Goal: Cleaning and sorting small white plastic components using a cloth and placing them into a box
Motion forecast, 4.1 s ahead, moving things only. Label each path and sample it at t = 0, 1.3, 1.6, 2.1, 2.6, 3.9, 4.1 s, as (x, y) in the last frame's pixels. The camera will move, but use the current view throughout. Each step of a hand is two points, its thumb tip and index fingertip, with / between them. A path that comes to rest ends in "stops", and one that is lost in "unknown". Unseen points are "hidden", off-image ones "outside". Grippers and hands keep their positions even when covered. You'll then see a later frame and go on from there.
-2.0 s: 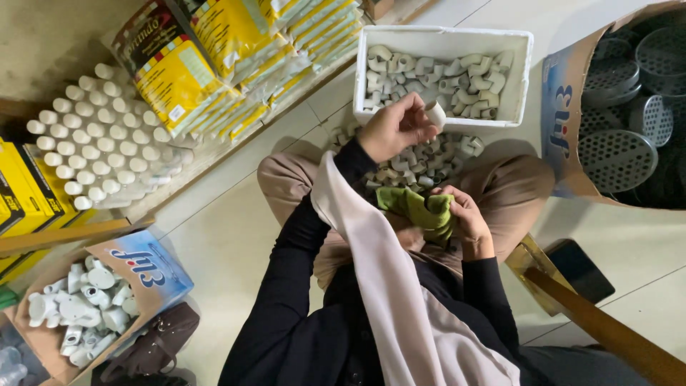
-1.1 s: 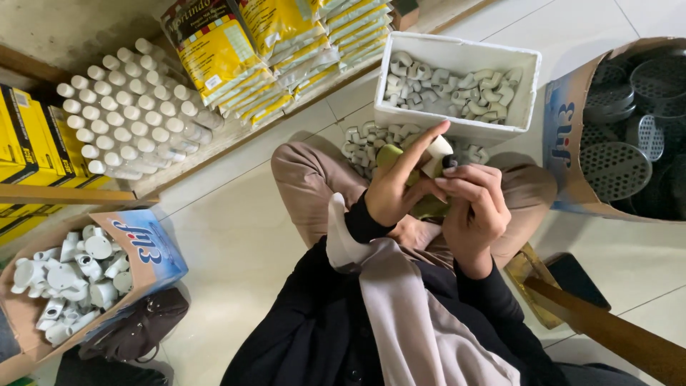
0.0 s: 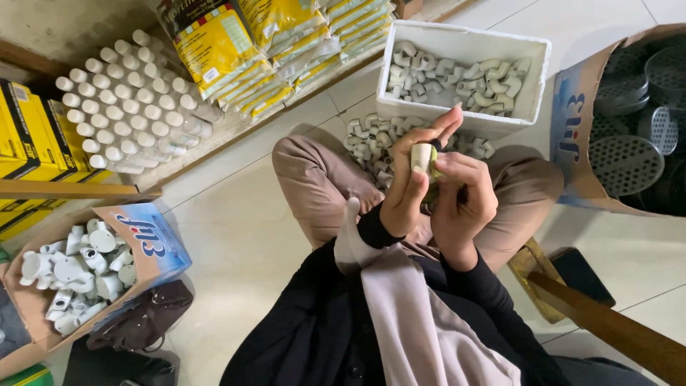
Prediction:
green and black cloth: (434, 167) (429, 187) (416, 185) (425, 173) (424, 177) (431, 183) (420, 186)
white plastic elbow fitting: (421, 158) (414, 183) (414, 162) (416, 158) (411, 169) (416, 165) (408, 165)
left hand: (423, 169)/(445, 133) (407, 161)/(424, 158) (400, 152)/(425, 150) (390, 161)/(413, 142) (396, 155)/(428, 134) (393, 164)/(422, 147) (378, 181)/(417, 147)
right hand: (445, 162)/(435, 165) (439, 180)/(430, 190) (422, 181)/(415, 190) (432, 172)/(426, 172) (433, 170)/(428, 167) (433, 168)/(445, 163) (418, 178)/(429, 175)

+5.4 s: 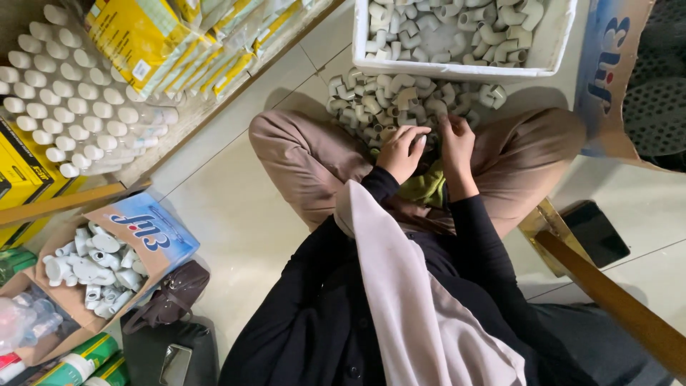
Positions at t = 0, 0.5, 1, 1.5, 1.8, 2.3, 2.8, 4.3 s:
green and black cloth: (426, 186) (426, 172) (446, 163) (448, 152) (445, 152) (431, 174) (458, 192) (401, 253)
white plastic elbow fitting: hidden hidden hidden hidden hidden (473, 37) (429, 187) (402, 222)
left hand: (424, 137)/(430, 128) (406, 95)/(417, 87) (452, 52)/(443, 48) (444, 36)/(440, 37) (439, 11)/(445, 14) (474, 62)/(454, 54) (420, 195)/(440, 143) (399, 252)/(413, 199)
right hand: (441, 113)/(445, 114) (464, 153)/(459, 135) (456, 153)/(455, 132) (453, 150)/(448, 131) (452, 150)/(447, 131) (447, 165)/(448, 150) (467, 169)/(474, 161) (437, 232)/(396, 238)

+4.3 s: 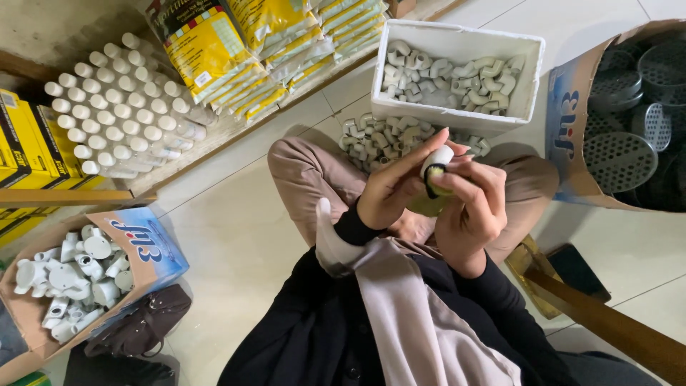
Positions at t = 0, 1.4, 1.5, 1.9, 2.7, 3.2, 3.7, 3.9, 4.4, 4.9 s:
green and black cloth: (433, 191) (446, 186) (437, 189) (449, 184) (439, 189) (446, 178) (435, 189) (439, 181) (457, 171) (446, 173)
white plastic elbow fitting: (436, 161) (437, 166) (438, 166) (435, 180) (440, 152) (434, 162) (437, 154) (430, 149) (433, 160) (425, 156)
left hand: (433, 186)/(445, 143) (436, 197)/(439, 136) (430, 199)/(442, 136) (444, 203)/(447, 145) (447, 178)/(443, 129) (453, 196)/(437, 137) (455, 181)/(438, 129) (445, 170)/(429, 120) (437, 181)/(428, 130) (431, 157)/(454, 145)
right hand: (463, 172)/(432, 173) (465, 174)/(437, 181) (454, 178)/(430, 191) (476, 160)/(456, 154) (457, 160)/(450, 158) (458, 159)/(452, 166) (466, 162)/(450, 158) (456, 161)/(446, 171) (445, 168)/(462, 144) (454, 154)/(458, 150)

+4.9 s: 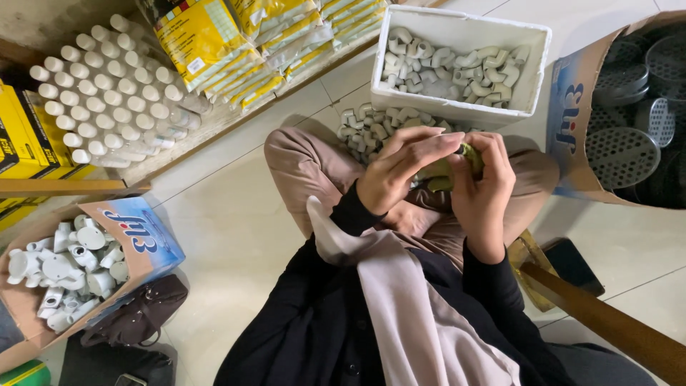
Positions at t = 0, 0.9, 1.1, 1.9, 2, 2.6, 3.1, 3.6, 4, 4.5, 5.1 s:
green and black cloth: (448, 168) (431, 168) (428, 180) (409, 200) (412, 204) (419, 193) (431, 198) (428, 202) (416, 199) (449, 175) (430, 185)
white plastic elbow fitting: (427, 150) (413, 142) (424, 150) (400, 152) (402, 149) (410, 141) (410, 141) (410, 141) (410, 141) hidden hidden
white plastic elbow fitting: hidden hidden hidden hidden hidden hidden hidden (398, 73) (421, 84) (431, 159) (410, 161)
left hand: (433, 152)/(458, 140) (419, 143)/(421, 128) (437, 152)/(436, 137) (388, 151)/(391, 136) (391, 155)/(391, 138) (389, 136)/(393, 122) (410, 89)/(398, 89) (408, 81)/(393, 80) (419, 84)/(402, 81) (434, 162)/(443, 126) (403, 165)/(416, 135)
right hand: (457, 148)/(461, 144) (433, 155)/(431, 150) (443, 149)/(428, 153) (412, 180)/(413, 158) (410, 174)/(416, 152) (436, 167)/(430, 159) (444, 173)/(436, 168) (440, 175)/(432, 171) (430, 193)/(423, 177) (459, 170)/(476, 155) (447, 177)/(454, 169)

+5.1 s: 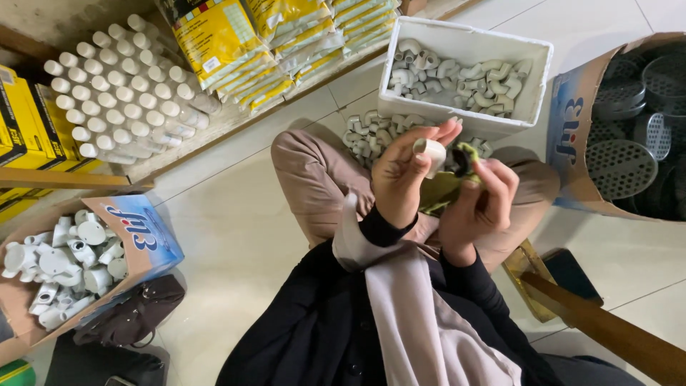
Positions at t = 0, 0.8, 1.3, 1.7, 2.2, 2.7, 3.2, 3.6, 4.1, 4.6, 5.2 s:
green and black cloth: (448, 180) (445, 187) (436, 182) (440, 181) (444, 185) (435, 182) (440, 170) (431, 169) (417, 194) (413, 203) (420, 197)
white plastic elbow fitting: (431, 154) (430, 158) (429, 161) (429, 175) (426, 175) (433, 167) (427, 164) (423, 161) (417, 158) (412, 163) (422, 144)
left hand: (425, 157)/(437, 130) (433, 157)/(467, 133) (424, 163)/(450, 159) (412, 161)/(458, 145) (451, 177)/(447, 164) (420, 146)/(443, 159) (410, 147)/(441, 149) (415, 147)/(459, 120) (401, 133)/(431, 154) (402, 157)/(408, 150) (405, 160)/(406, 139)
right hand: (465, 172)/(472, 165) (460, 168)/(463, 158) (439, 184)/(446, 172) (450, 183)/(449, 169) (440, 180)/(454, 179) (436, 176)/(446, 174) (426, 176)/(434, 173) (433, 172)/(436, 167) (431, 178)/(430, 175) (422, 169)/(418, 173) (430, 141)/(438, 143)

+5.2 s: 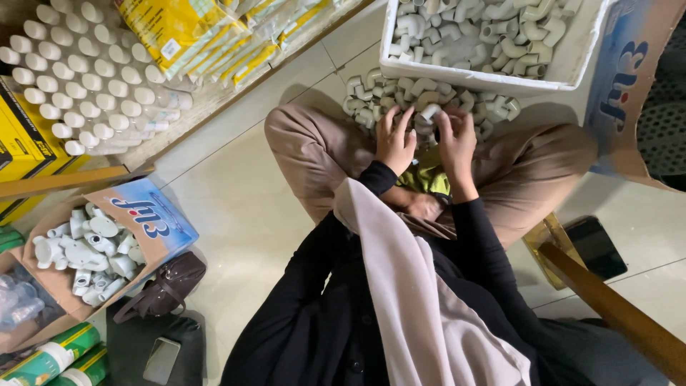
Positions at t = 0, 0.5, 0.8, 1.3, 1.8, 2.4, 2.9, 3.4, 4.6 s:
green and black cloth: (428, 175) (441, 169) (452, 175) (456, 170) (443, 167) (423, 186) (432, 204) (420, 208) (426, 222)
white plastic elbow fitting: hidden hidden hidden hidden (441, 95) (423, 149) (403, 210) (397, 199) (407, 218)
left hand: (412, 129)/(413, 105) (414, 60)/(425, 45) (418, 50)/(415, 53) (410, 43)/(420, 41) (439, 102)/(448, 69) (386, 183)/(417, 153) (391, 195)/(449, 170) (381, 179)/(431, 148) (397, 231)/(436, 204)
right hand: (440, 110)/(449, 110) (472, 169)/(474, 145) (475, 164)/(461, 159) (483, 163)/(469, 158) (480, 170)/(472, 141) (428, 202)/(425, 174) (418, 204)/(426, 198) (415, 210)/(412, 208) (412, 212)/(422, 210)

